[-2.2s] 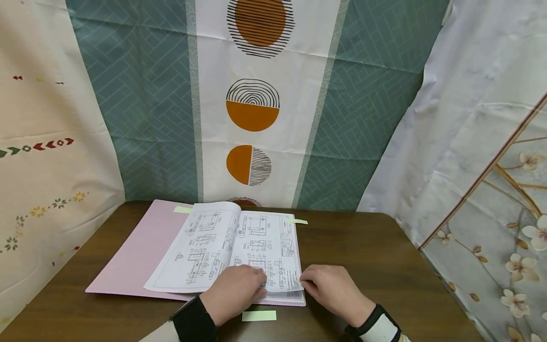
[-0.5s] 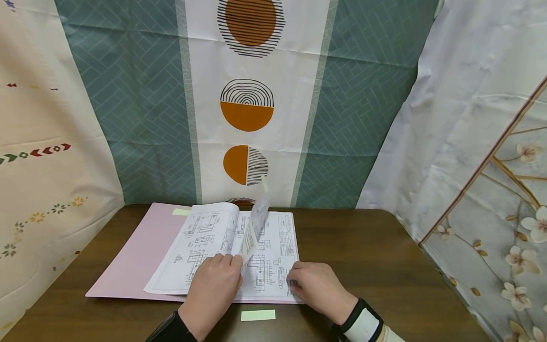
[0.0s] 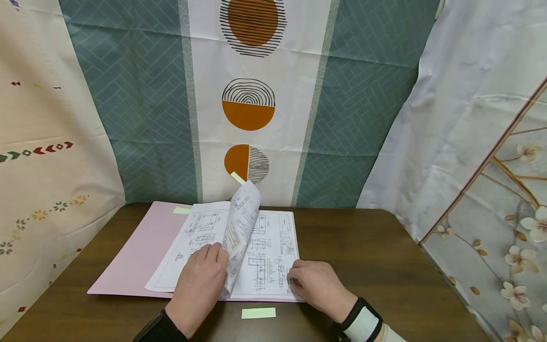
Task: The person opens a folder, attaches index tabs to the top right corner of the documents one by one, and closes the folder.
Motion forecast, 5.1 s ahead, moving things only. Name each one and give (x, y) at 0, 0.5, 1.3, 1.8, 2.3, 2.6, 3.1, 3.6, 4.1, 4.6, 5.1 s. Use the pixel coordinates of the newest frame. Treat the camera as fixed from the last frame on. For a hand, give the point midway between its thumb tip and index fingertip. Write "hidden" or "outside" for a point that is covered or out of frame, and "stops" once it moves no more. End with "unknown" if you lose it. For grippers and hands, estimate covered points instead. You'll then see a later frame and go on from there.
white technical drawing sheet: (241, 231) (230, 235) (199, 244) (195, 246) (192, 247) (192, 247) (196, 245) stops
left hand: (218, 266) (208, 262) (227, 270) (230, 276) (225, 275) (225, 275) (230, 273) (247, 292) (251, 315) (251, 319) (251, 320)

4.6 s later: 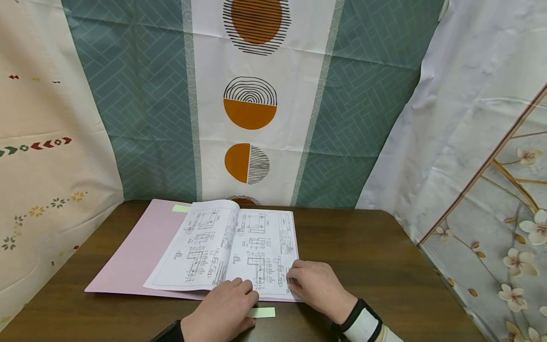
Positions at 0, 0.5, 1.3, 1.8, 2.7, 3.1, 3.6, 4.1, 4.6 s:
green index tab pad: (261, 312) (261, 312) (261, 312) (263, 314) (270, 282) (267, 267) stops
left hand: (251, 318) (251, 319) (249, 318) (249, 316) (257, 288) (255, 273) (255, 266) stops
right hand: (286, 285) (286, 285) (287, 285) (287, 285) (285, 284) (281, 275) (267, 265) stops

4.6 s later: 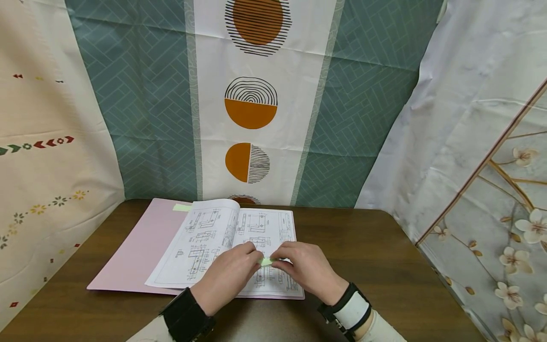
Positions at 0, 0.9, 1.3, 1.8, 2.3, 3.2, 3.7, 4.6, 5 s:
green index tab pad: (267, 261) (270, 268) (269, 269) (269, 270) (268, 273) (267, 274) (263, 276) (257, 301) (258, 307)
single green index tab: hidden (270, 265) (268, 264) (268, 264) (265, 264) (264, 265) (266, 261) (281, 249) (282, 248)
left hand: (258, 266) (260, 274) (261, 275) (261, 276) (260, 278) (260, 279) (256, 279) (250, 303) (247, 310)
right hand: (269, 266) (272, 263) (271, 262) (271, 262) (268, 264) (268, 264) (271, 260) (285, 249) (286, 249)

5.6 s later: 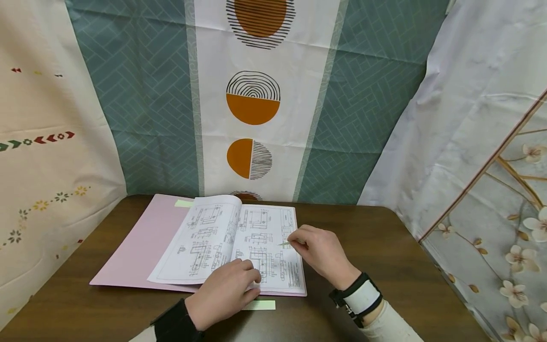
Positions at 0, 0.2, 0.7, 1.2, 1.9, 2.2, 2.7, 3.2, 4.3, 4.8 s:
single green index tab: (286, 243) (288, 239) (294, 226) (292, 216) stops
left hand: (255, 289) (255, 275) (254, 277) (255, 277) (255, 276) (255, 276) (256, 276) (257, 276) (257, 272) (283, 235)
right hand: (287, 245) (290, 242) (299, 228) (297, 216) (294, 212) (295, 214) stops

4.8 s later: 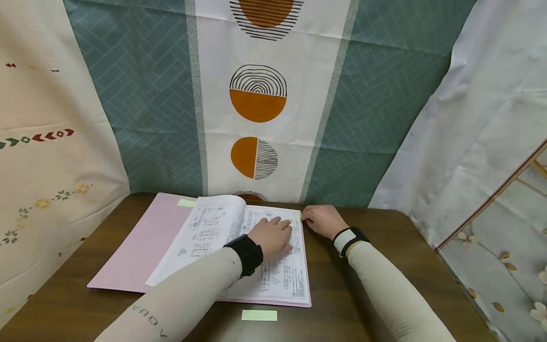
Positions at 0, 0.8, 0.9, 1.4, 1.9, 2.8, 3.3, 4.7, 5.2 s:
white technical drawing sheet: (275, 260) (275, 260) (275, 260) (275, 260) (275, 260) (275, 260) (275, 260) (264, 255) (266, 251)
left hand: (288, 239) (296, 228) (296, 227) (296, 230) (296, 224) (273, 242) (266, 267) (264, 297) (262, 293)
right hand: (301, 220) (302, 220) (303, 220) (303, 220) (302, 220) (301, 227) (301, 243) (299, 284) (301, 283)

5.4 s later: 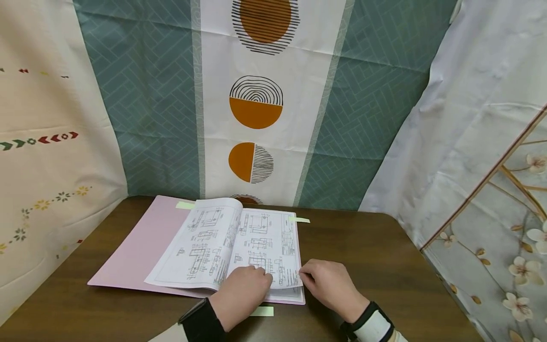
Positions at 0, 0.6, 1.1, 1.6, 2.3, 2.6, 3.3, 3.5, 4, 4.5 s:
white technical drawing sheet: (267, 246) (267, 246) (269, 244) (257, 232) (227, 231) (221, 233) (200, 238) (200, 239) (198, 243) (194, 244)
single green index tab: (300, 219) (300, 219) (302, 215) (274, 189) (215, 173) (202, 176) (187, 206) stops
left hand: (259, 288) (258, 283) (247, 273) (231, 269) (204, 270) (197, 270) (208, 265) (224, 262) (227, 267) (224, 269)
right hand: (298, 278) (295, 280) (292, 287) stops

